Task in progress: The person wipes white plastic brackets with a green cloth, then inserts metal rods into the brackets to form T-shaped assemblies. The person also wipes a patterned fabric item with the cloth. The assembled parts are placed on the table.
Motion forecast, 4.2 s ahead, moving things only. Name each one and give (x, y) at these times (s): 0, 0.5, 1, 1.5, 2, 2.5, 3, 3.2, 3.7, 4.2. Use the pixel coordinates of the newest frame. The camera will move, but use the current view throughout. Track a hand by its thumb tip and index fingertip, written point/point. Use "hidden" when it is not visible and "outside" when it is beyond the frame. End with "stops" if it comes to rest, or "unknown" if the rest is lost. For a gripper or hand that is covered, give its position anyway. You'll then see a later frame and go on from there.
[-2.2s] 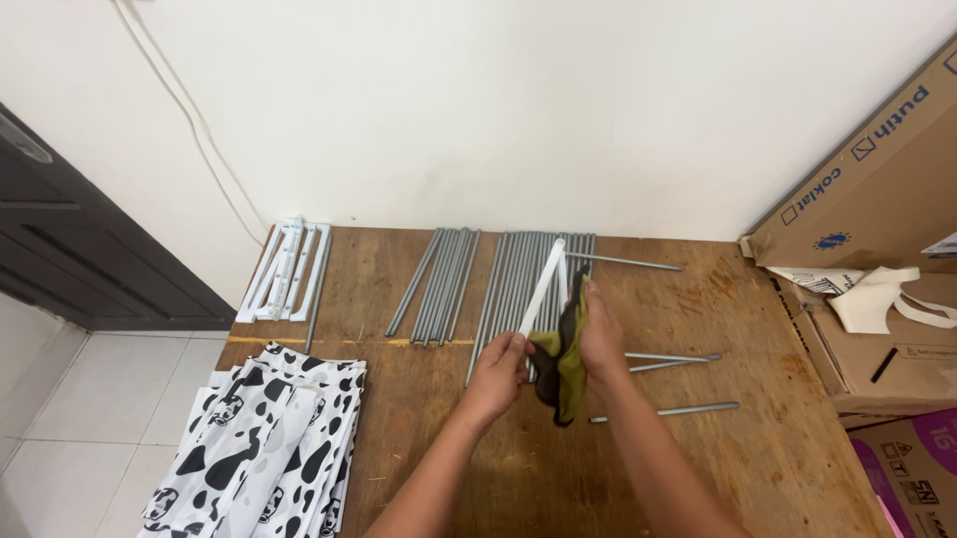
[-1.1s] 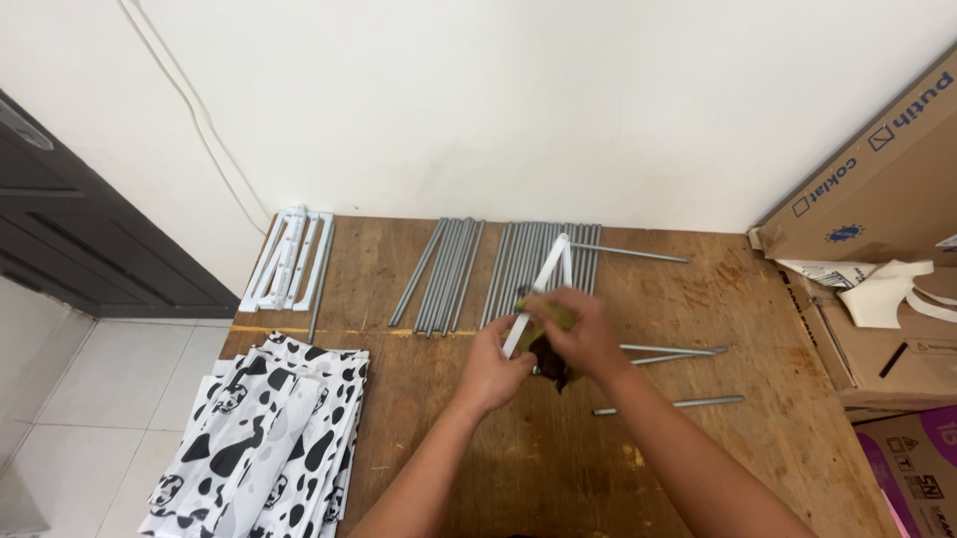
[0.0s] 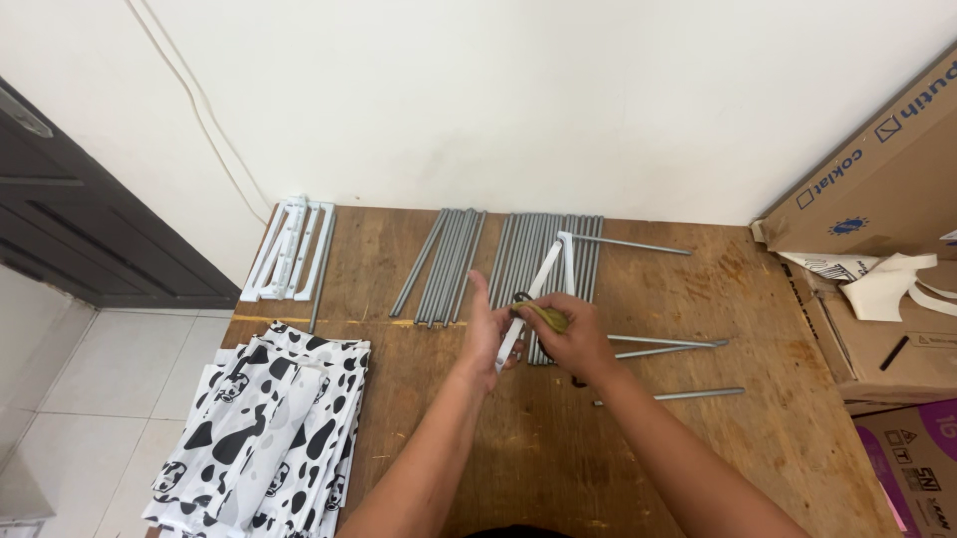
white plastic bracket: (529, 303) (517, 300) (492, 263) (493, 263) (515, 271) (472, 274) (483, 266) (487, 267) (473, 277) (471, 251)
green cloth: (550, 326) (533, 341) (555, 360) (557, 351) (549, 336) (548, 350) (531, 353) (528, 351) (533, 344) (518, 420)
left hand: (472, 273)/(530, 318) (457, 282)/(504, 305) (523, 308)/(508, 323) (518, 314)/(518, 316) (517, 315)/(517, 329) (475, 287)/(492, 310) (489, 290)/(504, 310) (491, 292)/(505, 309) (481, 294)/(496, 311) (487, 294)/(495, 288)
right hand: (525, 312)/(526, 312) (510, 342)/(510, 340) (537, 332)/(531, 332) (529, 328)/(528, 322) (528, 340)/(527, 316) (524, 345)/(527, 338) (506, 354)/(512, 343) (508, 359)/(510, 345) (520, 362)/(506, 347) (502, 340)/(498, 344)

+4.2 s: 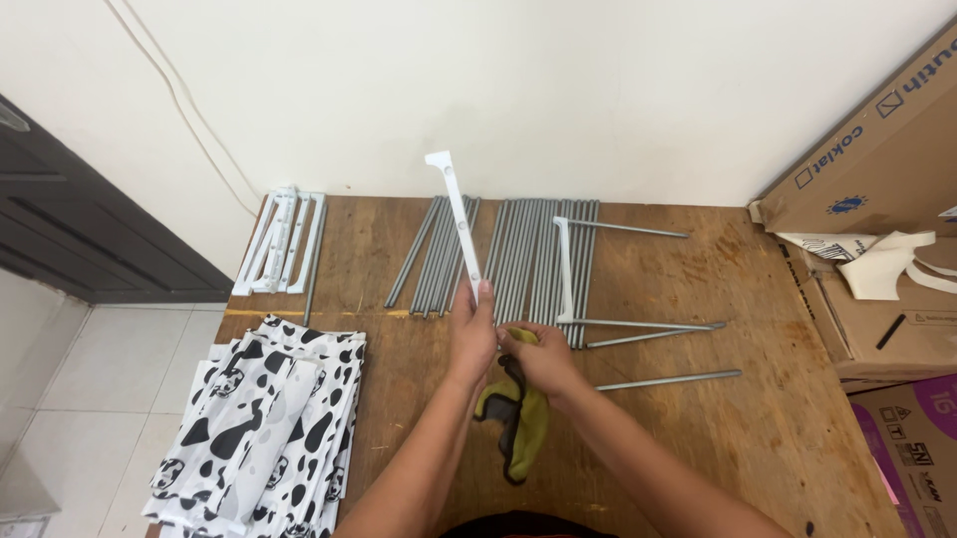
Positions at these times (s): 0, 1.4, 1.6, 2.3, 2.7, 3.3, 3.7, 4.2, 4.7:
white plastic bracket: (465, 244) (497, 253) (489, 255) (498, 264) (517, 275) (528, 267) (542, 247) (542, 275) (544, 280)
green cloth: (516, 414) (530, 342) (527, 347) (524, 428) (564, 314) (567, 322) (556, 352) (580, 292) (581, 293)
left hand: (482, 287)/(490, 281) (491, 292)/(512, 284) (486, 293)/(507, 285) (491, 308)/(510, 300) (508, 307)/(516, 289) (524, 289)/(534, 276) (526, 288)/(531, 269) (542, 291)/(545, 271) (542, 296)/(548, 276)
right hand: (499, 334)/(495, 337) (509, 342)/(508, 326) (516, 348)/(503, 327) (515, 338)/(501, 347) (533, 292)/(533, 290) (533, 284)/(535, 278) (539, 280)/(534, 292) (557, 260)/(559, 258) (562, 258)/(564, 252)

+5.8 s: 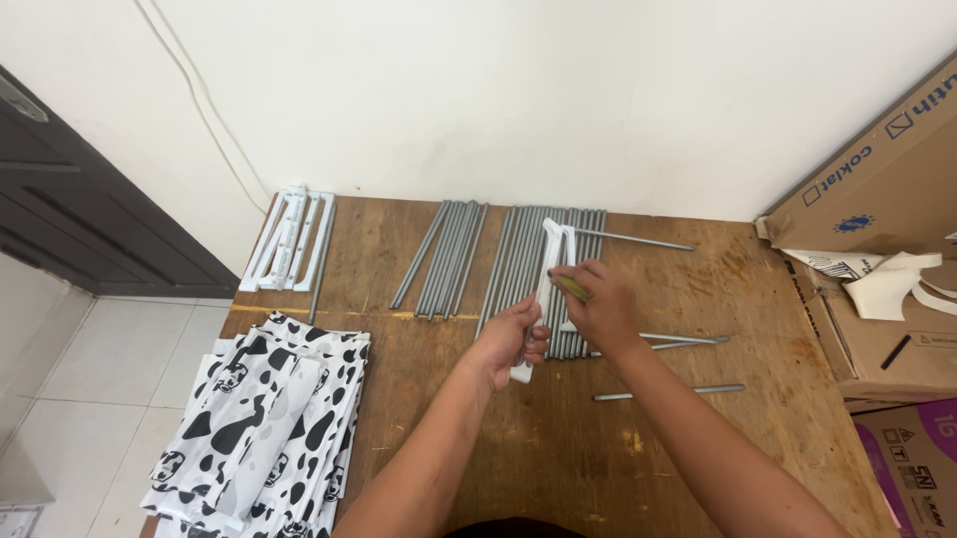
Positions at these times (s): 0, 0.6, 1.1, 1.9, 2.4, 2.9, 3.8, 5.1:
white plastic bracket: (541, 296) (534, 289) (527, 328) (512, 341) (517, 344) (527, 354) (542, 356) (538, 317)
green cloth: (571, 290) (553, 360) (557, 326) (559, 280) (561, 350) (566, 328) (588, 385) (590, 409)
left hand: (535, 306)/(540, 293) (533, 309)/(535, 290) (523, 305)/(537, 322) (528, 291)/(546, 304) (538, 308)/(540, 313) (548, 308)/(556, 341) (541, 370)/(515, 373) (546, 333)/(556, 343)
right hand: (556, 282)/(552, 271) (551, 278)/(540, 278) (544, 312)/(541, 305) (548, 279)/(544, 266) (552, 289)/(551, 292) (584, 269)/(568, 274) (605, 298)/(597, 326) (621, 398)/(624, 384)

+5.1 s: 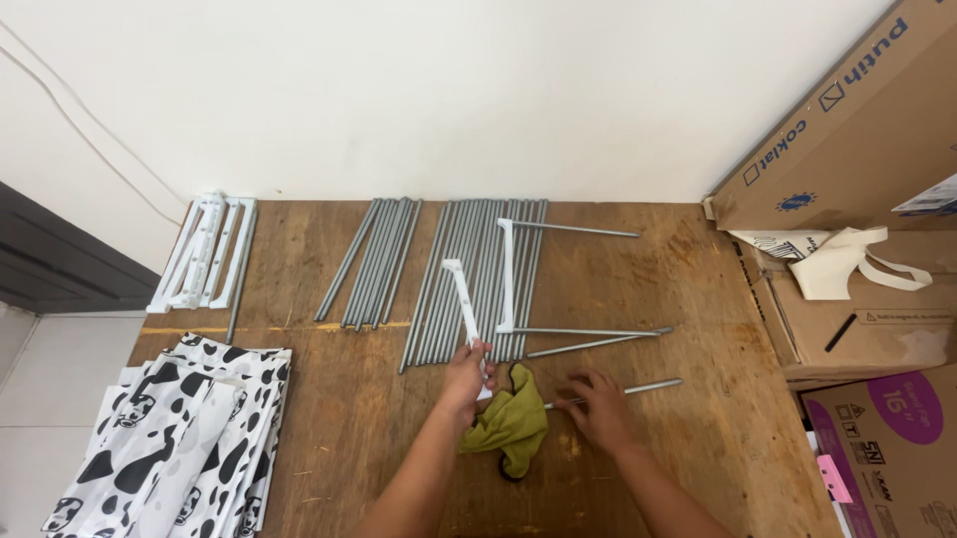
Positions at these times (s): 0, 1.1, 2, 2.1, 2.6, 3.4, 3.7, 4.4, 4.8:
white plastic bracket: (470, 324) (476, 285) (473, 281) (484, 309) (496, 336) (499, 350) (538, 292) (480, 298) (487, 303)
gray metal rod: (616, 393) (613, 341) (605, 329) (613, 327) (627, 321) (610, 287) (655, 250) (543, 219) (549, 232)
left hand: (478, 341)/(490, 350) (478, 300)/(502, 298) (473, 296)/(487, 301) (458, 279)/(444, 280) (467, 259)/(505, 334) (460, 269)/(521, 311) (545, 344)/(540, 348) (500, 315)/(501, 324) (504, 324)/(509, 332)
right hand: (560, 403)/(563, 388) (541, 352)/(536, 343) (526, 349)/(531, 351) (537, 338)/(537, 335) (547, 334)/(546, 324) (544, 304)/(541, 304) (587, 231)/(591, 245) (578, 345)/(567, 326) (576, 350)/(570, 338)

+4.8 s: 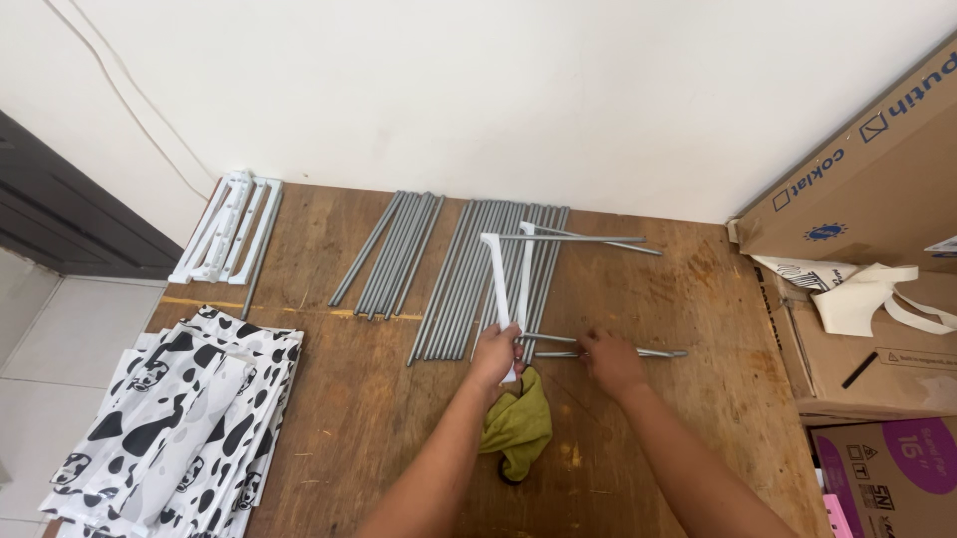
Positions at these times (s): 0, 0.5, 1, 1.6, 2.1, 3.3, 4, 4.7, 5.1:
white plastic bracket: (501, 303) (494, 303) (476, 292) (446, 263) (441, 243) (485, 267) (553, 321) (568, 295) (575, 302)
gray metal rod: (571, 239) (568, 226) (550, 215) (556, 119) (561, 128) (581, 200) (518, 273) (635, 256) (646, 259)
gray metal rod: (610, 354) (622, 357) (654, 351) (589, 348) (580, 333) (585, 349) (642, 321) (660, 358) (656, 371)
left hand: (516, 327)/(520, 336) (503, 320)/(515, 327) (481, 299)/(493, 317) (451, 268)/(464, 296) (448, 262)/(456, 292) (491, 303)/(499, 297) (495, 295)/(510, 285) (497, 358)/(494, 340) (478, 372)/(476, 357)
right hand: (585, 361)/(581, 348) (603, 358)/(595, 346) (597, 337)/(605, 338) (520, 348)/(542, 347) (495, 341)/(525, 340) (515, 349)/(527, 349) (622, 322)/(590, 326) (596, 336)/(584, 339) (593, 350)/(589, 371)

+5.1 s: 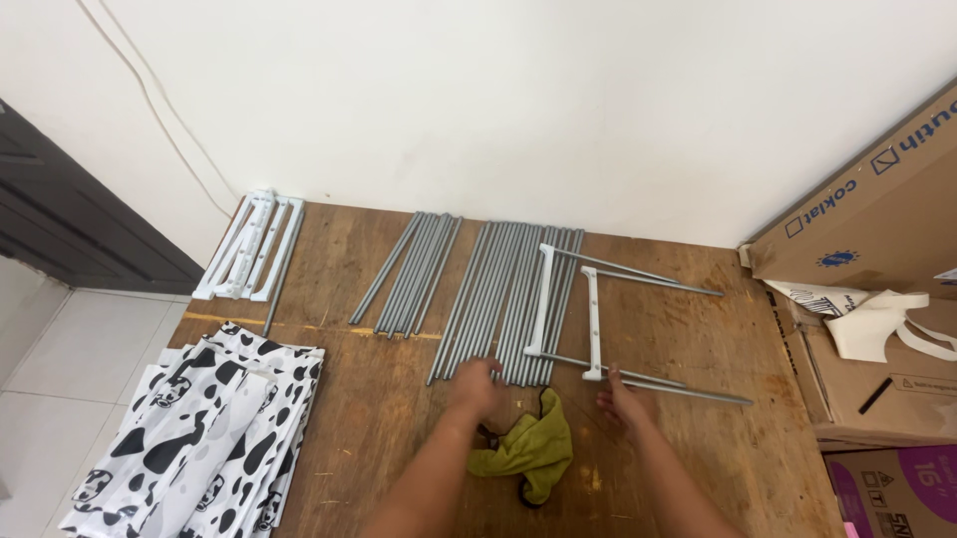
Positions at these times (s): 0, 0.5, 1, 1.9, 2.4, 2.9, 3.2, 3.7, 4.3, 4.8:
green cloth: (529, 448) (529, 448) (496, 437) (479, 436) (477, 405) stops
cow-print fabric sheet: (209, 427) (209, 427) (209, 427) (209, 427) (208, 452) (230, 453) (231, 454) (226, 450) (221, 456) (221, 456)
folded cow-print fabric panel: hidden hidden hidden hidden hidden hidden hidden (286, 402) (324, 365) (393, 386)
left hand: (501, 385)/(498, 371) (442, 380)/(438, 373) (432, 376)/(427, 370) (417, 358)/(411, 359) (230, 369)/(229, 369) (157, 431)/(142, 425) (182, 419)/(169, 430) (187, 442)/(177, 439) (198, 457)/(184, 451) (363, 337)/(349, 332)
right hand: (611, 366)/(606, 387) (583, 379)/(598, 398) (470, 457)/(515, 390) (441, 435)/(494, 376) (268, 399)/(293, 382) (261, 397)/(272, 380) (304, 387)/(299, 387) (270, 372)/(282, 362) (366, 308)/(370, 294) (423, 312)/(422, 291)

